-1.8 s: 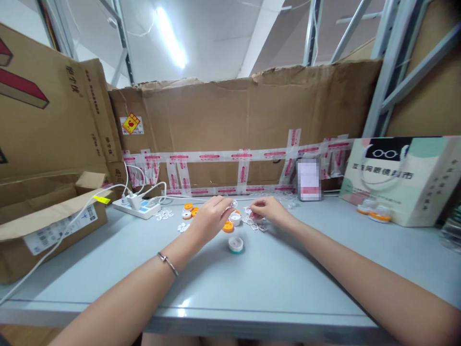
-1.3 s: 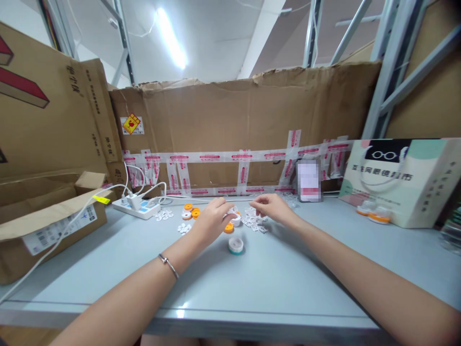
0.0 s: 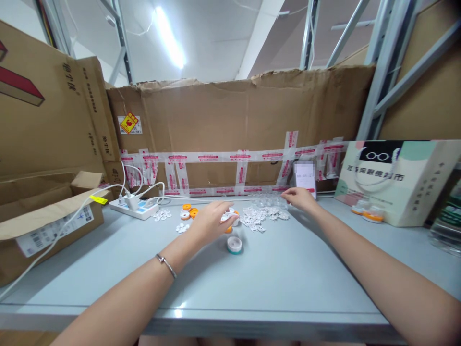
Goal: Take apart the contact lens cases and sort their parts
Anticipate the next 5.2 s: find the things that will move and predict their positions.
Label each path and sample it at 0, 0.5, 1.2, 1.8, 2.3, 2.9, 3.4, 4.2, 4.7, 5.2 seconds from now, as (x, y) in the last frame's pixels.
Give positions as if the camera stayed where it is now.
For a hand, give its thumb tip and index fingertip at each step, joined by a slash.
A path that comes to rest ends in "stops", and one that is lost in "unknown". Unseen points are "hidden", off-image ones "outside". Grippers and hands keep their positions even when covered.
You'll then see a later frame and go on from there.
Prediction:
teal round lid: (234, 250) (234, 250) (229, 249) (225, 248) (227, 247) (228, 245) (229, 246) (230, 245) (230, 250) (228, 249)
white round case body: (234, 243) (234, 243) (233, 238) (230, 219) (228, 223) stops
left hand: (236, 217)/(235, 206) (241, 234)/(235, 234) (231, 253)/(228, 241) (221, 258)/(225, 243) (227, 252)/(227, 240) (227, 245)/(231, 243) (228, 243)/(231, 245) (186, 231)/(189, 233) (234, 243)/(240, 245) (230, 247)/(236, 252)
right hand: (282, 195)/(282, 199) (249, 220)/(248, 219) (236, 247)/(236, 242) (228, 225)/(228, 217) (231, 225)/(230, 221) (229, 257)/(229, 243) (233, 256)/(232, 245) (234, 255)/(231, 242) (234, 254)/(229, 242) (234, 258)/(229, 243)

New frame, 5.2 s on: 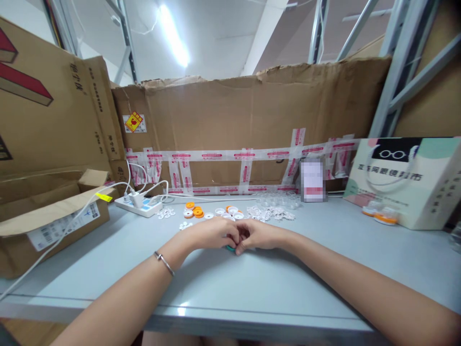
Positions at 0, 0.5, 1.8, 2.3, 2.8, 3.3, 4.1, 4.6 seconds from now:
teal round lid: (230, 248) (232, 249) (233, 244) (234, 244) (234, 229) (199, 209) stops
left hand: (233, 246)/(239, 251) (237, 248)/(238, 252) (227, 235)/(230, 235) (188, 226)/(188, 226) (235, 234)/(238, 233) (198, 209)/(197, 207) (239, 250)/(239, 241) (232, 244)/(235, 246)
right hand: (237, 258)/(232, 243) (236, 256)/(235, 244) (237, 255)/(233, 241) (237, 255)/(232, 240) (235, 238)/(233, 233) (234, 221)/(232, 220) (238, 214)/(237, 217) (327, 183)/(336, 178)

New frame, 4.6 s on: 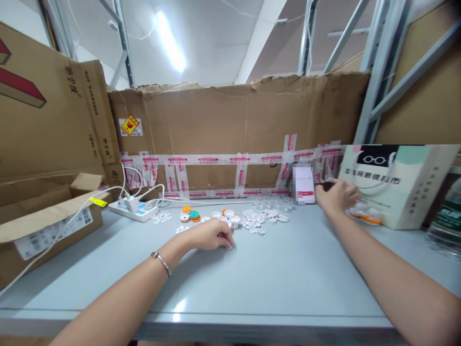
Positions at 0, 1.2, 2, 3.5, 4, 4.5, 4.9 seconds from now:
orange round case body: (371, 220) hidden (245, 236) (231, 247) stops
white round lid: hidden hidden (243, 241) (233, 254) stops
clear plastic cap: (374, 212) hidden (244, 229) (244, 204) (264, 199) hidden hidden
left hand: (230, 247)/(233, 249) (154, 222)/(159, 220) (234, 252)/(224, 242) (229, 254)/(227, 250) (231, 254)/(226, 250) stops
right hand: (319, 186)/(327, 182) (343, 187)/(333, 185) (237, 228)/(233, 219) (238, 207)/(240, 200) (262, 197)/(265, 191) (256, 206)/(253, 199) (253, 198)/(251, 195)

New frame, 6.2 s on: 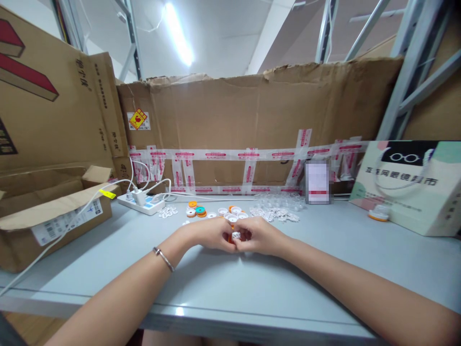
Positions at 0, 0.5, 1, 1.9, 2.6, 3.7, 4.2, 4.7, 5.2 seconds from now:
orange round case body: (232, 240) (229, 238) (231, 239) (233, 243) (241, 244) stops
white lens basket holder: (236, 235) (236, 234) (237, 235) (240, 237) (240, 213) (236, 209) (238, 212) stops
left hand: (233, 249)/(226, 249) (234, 248)/(228, 250) (233, 247)/(226, 247) (233, 251)/(229, 250) (245, 234)/(237, 236) (237, 214)/(241, 208) (235, 216)/(240, 216) (234, 215)/(240, 217) (239, 216)/(240, 215)
right hand: (238, 242)/(240, 243) (238, 240)/(237, 242) (236, 238)/(236, 240) (239, 240)/(243, 243) (244, 217)/(240, 213) (240, 210)/(235, 208) (239, 209)/(237, 214) (239, 210)/(239, 212) (240, 215)/(239, 214)

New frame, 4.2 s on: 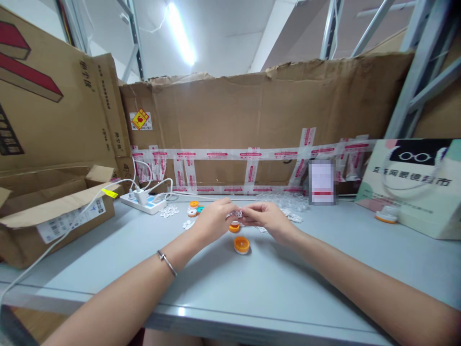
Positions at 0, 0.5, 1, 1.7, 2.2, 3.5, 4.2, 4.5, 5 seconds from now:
right hand: (239, 210)/(237, 214) (239, 210)/(239, 213) (240, 215)/(239, 214) (272, 211)/(270, 213) (260, 208)/(261, 211) (238, 212)/(241, 219) (244, 210)/(243, 218) stops

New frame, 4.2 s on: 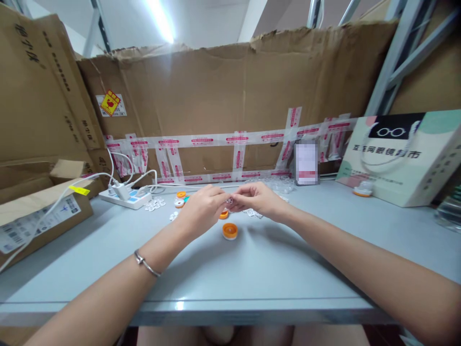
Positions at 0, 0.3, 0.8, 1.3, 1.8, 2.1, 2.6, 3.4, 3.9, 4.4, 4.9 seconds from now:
orange round case body: (230, 231) (230, 231) (230, 231) (230, 231) (230, 231) (230, 231) (230, 231) (230, 231) (229, 231) (227, 226) (234, 200)
white lens basket holder: (230, 203) (230, 202) (230, 199) (229, 200) (230, 199) (223, 195) (223, 195) (208, 196) hidden hidden hidden
left hand: (226, 202)/(230, 204) (226, 201)/(230, 205) (226, 202)/(231, 203) (224, 201)/(229, 204) (229, 199)/(234, 197) (228, 198)/(230, 193) (230, 200)/(230, 191) (222, 193)/(224, 189) (230, 251)/(226, 229) (231, 239)/(226, 229) (228, 234)/(230, 219)
right hand: (228, 197)/(228, 205) (229, 196)/(230, 203) (231, 195)/(229, 203) (227, 197)/(227, 203) (232, 198)/(233, 201) (256, 197)/(258, 198) (239, 189)/(243, 195) (278, 193)/(289, 195) (238, 233)/(238, 217) (230, 235)/(232, 228) (235, 209)/(233, 199)

